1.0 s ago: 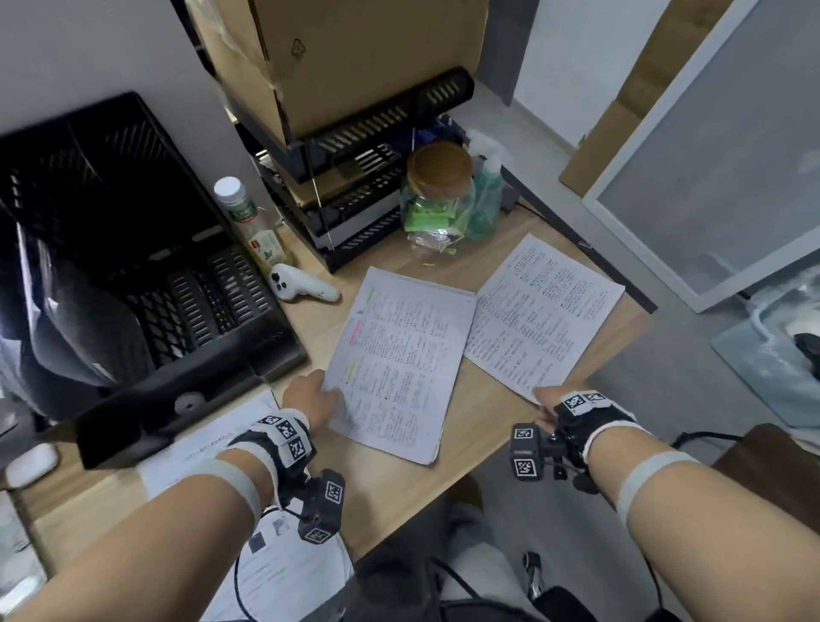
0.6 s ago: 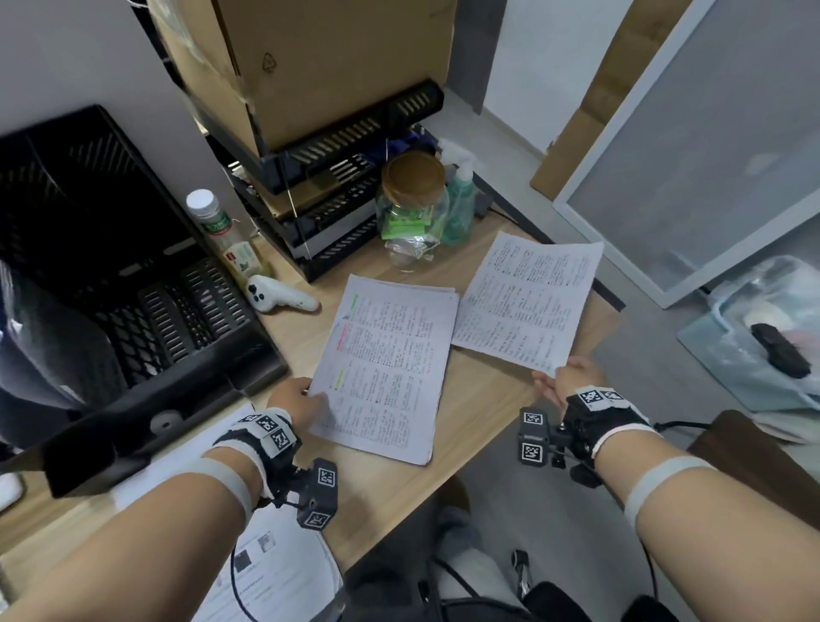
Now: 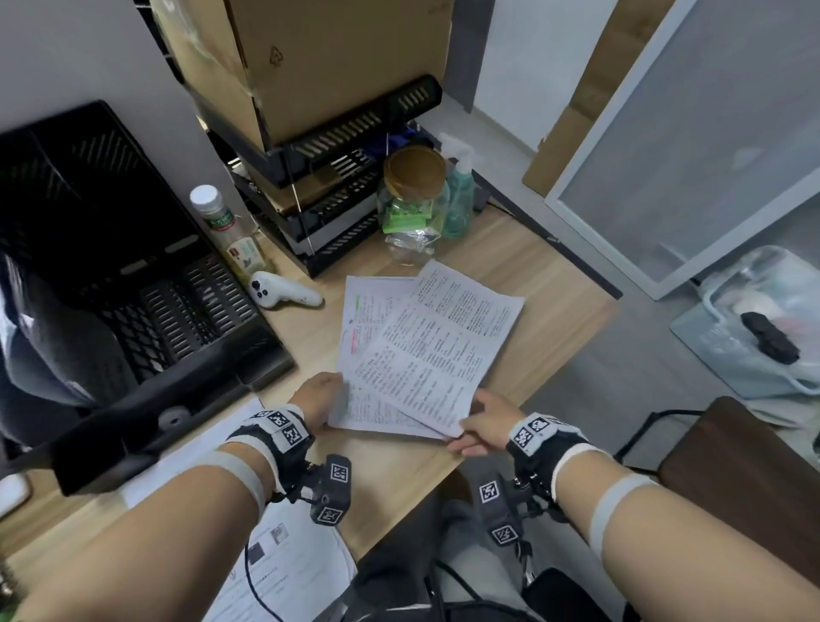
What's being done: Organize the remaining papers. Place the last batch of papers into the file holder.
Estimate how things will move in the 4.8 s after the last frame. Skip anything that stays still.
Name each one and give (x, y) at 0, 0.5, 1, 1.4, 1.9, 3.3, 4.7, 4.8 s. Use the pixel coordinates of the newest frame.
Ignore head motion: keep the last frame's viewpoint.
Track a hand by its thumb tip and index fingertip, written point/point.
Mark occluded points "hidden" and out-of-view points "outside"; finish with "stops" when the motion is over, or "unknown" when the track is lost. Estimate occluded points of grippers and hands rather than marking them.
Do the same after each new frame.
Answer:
stack of printed papers with highlights: (374, 346) (404, 356) (399, 339) (386, 314) (354, 350) (365, 305) (36, 213) (44, 205)
densely printed text sheet: (438, 346) (418, 350) (404, 341) hidden hidden hidden hidden hidden
left hand: (346, 376)/(347, 386) (363, 413)/(354, 403) (351, 382)/(355, 367) (319, 370)/(329, 352) (326, 334)/(320, 319) (330, 326)/(332, 318) (128, 335)/(66, 269) (92, 333)/(50, 286)
right hand: (462, 425)/(455, 401) (473, 393)/(482, 381) (451, 352)/(447, 337) (429, 286)/(436, 261) (403, 292)/(404, 278) (408, 308)/(401, 310) (76, 247)/(90, 229) (92, 235)/(105, 214)

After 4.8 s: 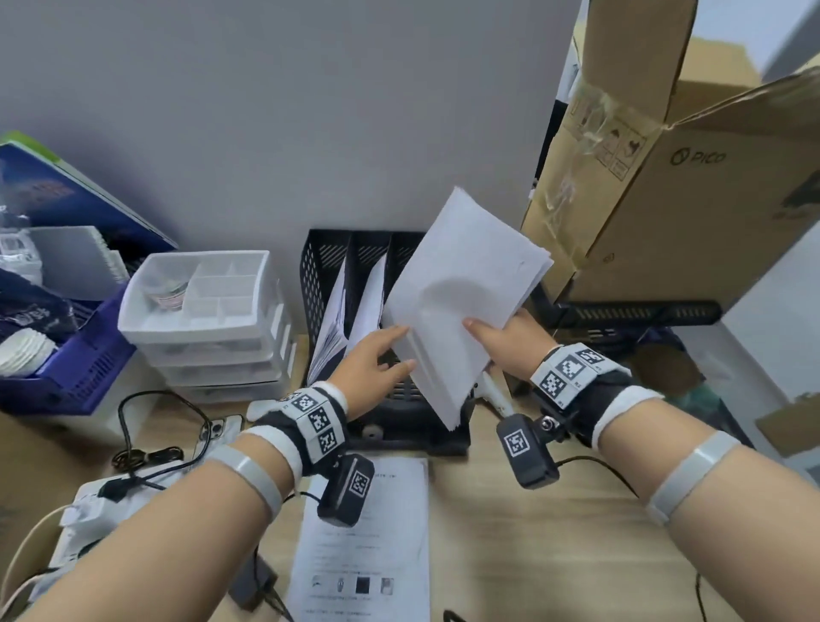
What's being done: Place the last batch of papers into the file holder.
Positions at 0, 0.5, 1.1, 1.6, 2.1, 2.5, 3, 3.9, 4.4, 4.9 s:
stack of printed papers with highlights: (461, 295) (422, 286) (388, 304) (397, 332) stops
printed document with small pictures: (366, 551) (366, 551) (366, 551) (366, 551) (393, 579) (417, 471) (442, 305) (486, 299) (437, 266) (445, 296)
left hand: (416, 362)/(409, 324) (365, 347)/(355, 301) (359, 346)/(358, 297) (335, 459)/(342, 453) (335, 526)/(328, 528) (381, 463)/(383, 454) (414, 313)/(425, 311) (419, 343)/(417, 303) (450, 306)/(428, 279) (426, 322)/(431, 318)
right hand: (465, 316)/(466, 305) (428, 301)/(436, 305) (380, 354)/(397, 341) (401, 460)/(403, 471) (424, 517)/(435, 517) (454, 429)/(455, 417) (409, 413)/(451, 338) (489, 340)/(494, 331) (446, 338)/(441, 299) (440, 372)/(440, 327)

